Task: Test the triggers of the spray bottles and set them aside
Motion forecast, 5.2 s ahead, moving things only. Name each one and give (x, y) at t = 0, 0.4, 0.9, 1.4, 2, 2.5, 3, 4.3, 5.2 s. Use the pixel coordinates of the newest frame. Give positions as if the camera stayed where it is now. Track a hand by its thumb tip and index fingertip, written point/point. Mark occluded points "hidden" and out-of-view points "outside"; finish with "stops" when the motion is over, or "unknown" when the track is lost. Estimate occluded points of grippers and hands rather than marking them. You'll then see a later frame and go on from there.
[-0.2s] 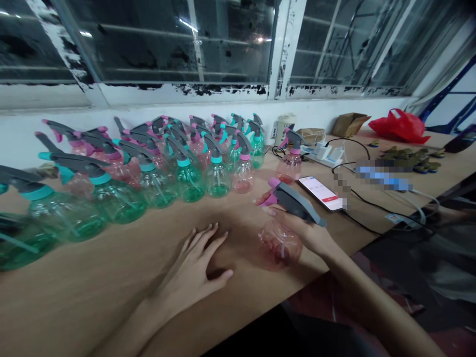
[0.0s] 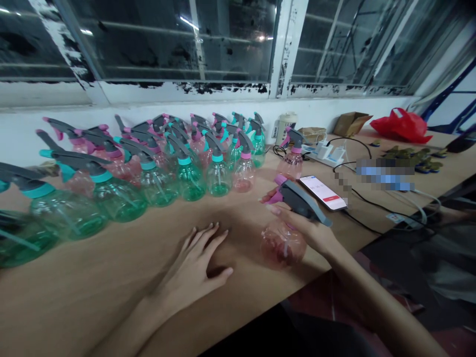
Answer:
pink spray bottle: (285, 228) (285, 232) hidden hidden (278, 242) (278, 244) (274, 245) (273, 247) (282, 215)
right hand: (270, 210)/(270, 203) (270, 209)/(272, 214) unknown

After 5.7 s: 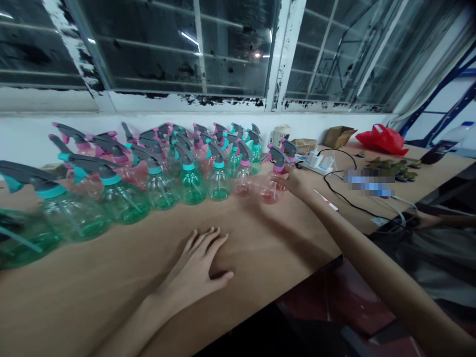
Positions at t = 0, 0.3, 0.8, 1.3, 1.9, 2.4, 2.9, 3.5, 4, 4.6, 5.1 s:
pink spray bottle: (274, 178) (266, 171) (267, 168) stops
pink spray bottle: (290, 156) (290, 156) (290, 156) (289, 165) (303, 190) (296, 206) (284, 230) (283, 230) (284, 229) (287, 226) (284, 220)
right hand: (273, 176)/(278, 175) (263, 170)/(271, 166) (293, 159)/(294, 161) (282, 165)/(285, 163) (292, 195)/(300, 196) (281, 216)/(288, 208) (266, 246)/(273, 227) (267, 251)/(273, 223) unknown

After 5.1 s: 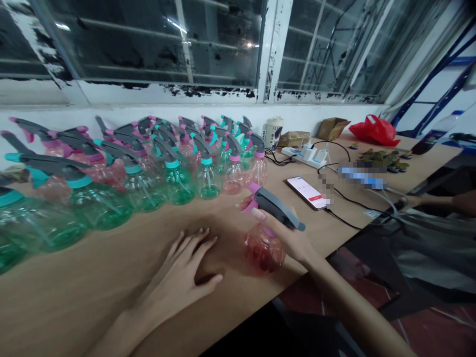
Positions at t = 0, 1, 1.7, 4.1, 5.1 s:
pink spray bottle: (266, 233) (279, 232) (274, 234) hidden (261, 250)
right hand: (253, 214)/(257, 218) (262, 213)/(265, 215) (258, 213)/(261, 219) unknown

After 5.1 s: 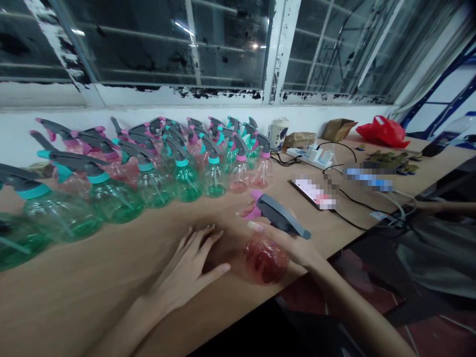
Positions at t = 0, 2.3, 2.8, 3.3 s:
pink spray bottle: (268, 242) hidden (281, 164) (281, 164)
left hand: (226, 266)/(222, 234) (168, 257)/(169, 246) (67, 267)/(58, 262) outside

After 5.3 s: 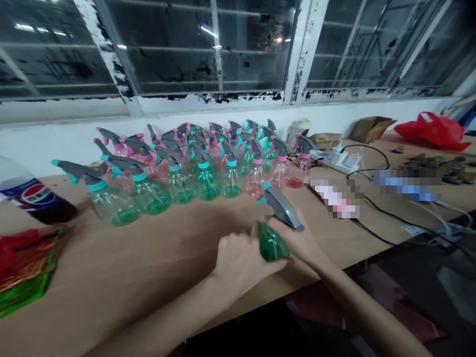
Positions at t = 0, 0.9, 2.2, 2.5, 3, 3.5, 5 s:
green spray bottle: (275, 231) (281, 232) (281, 232) (281, 232) (281, 232) (281, 233) (286, 239)
right hand: (265, 217)/(262, 205) (271, 218)/(269, 214) (269, 216)/(262, 203) (270, 217)/(276, 225) (270, 217)/(268, 210) (272, 216)/(272, 218) (274, 222)/(266, 209)

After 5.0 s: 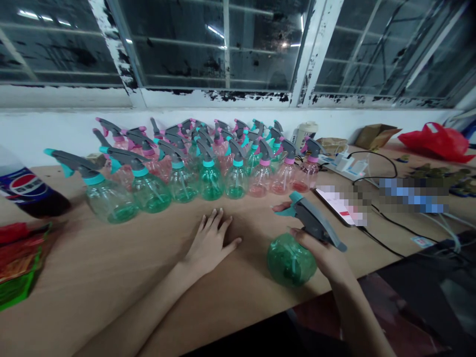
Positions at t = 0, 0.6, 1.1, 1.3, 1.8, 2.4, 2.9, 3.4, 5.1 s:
green spray bottle: (295, 246) (292, 247) (291, 247) (291, 246) (290, 246) (287, 245) (287, 243) (288, 243) (258, 254)
left hand: (239, 240)/(230, 219) (239, 239)/(230, 218) (239, 239)/(230, 218) (239, 239)/(231, 218) (239, 239)/(230, 218) (239, 239)/(230, 218) (239, 239)/(230, 218) (239, 239)/(230, 218) (262, 288)/(249, 237)
right hand: (285, 228)/(276, 213) (277, 220)/(279, 228) (280, 225)/(272, 210) (279, 226)/(274, 208) (280, 227)/(275, 202) (277, 218)/(275, 222) (275, 223)/(270, 213) (274, 223)/(267, 213) (244, 232)/(249, 223)

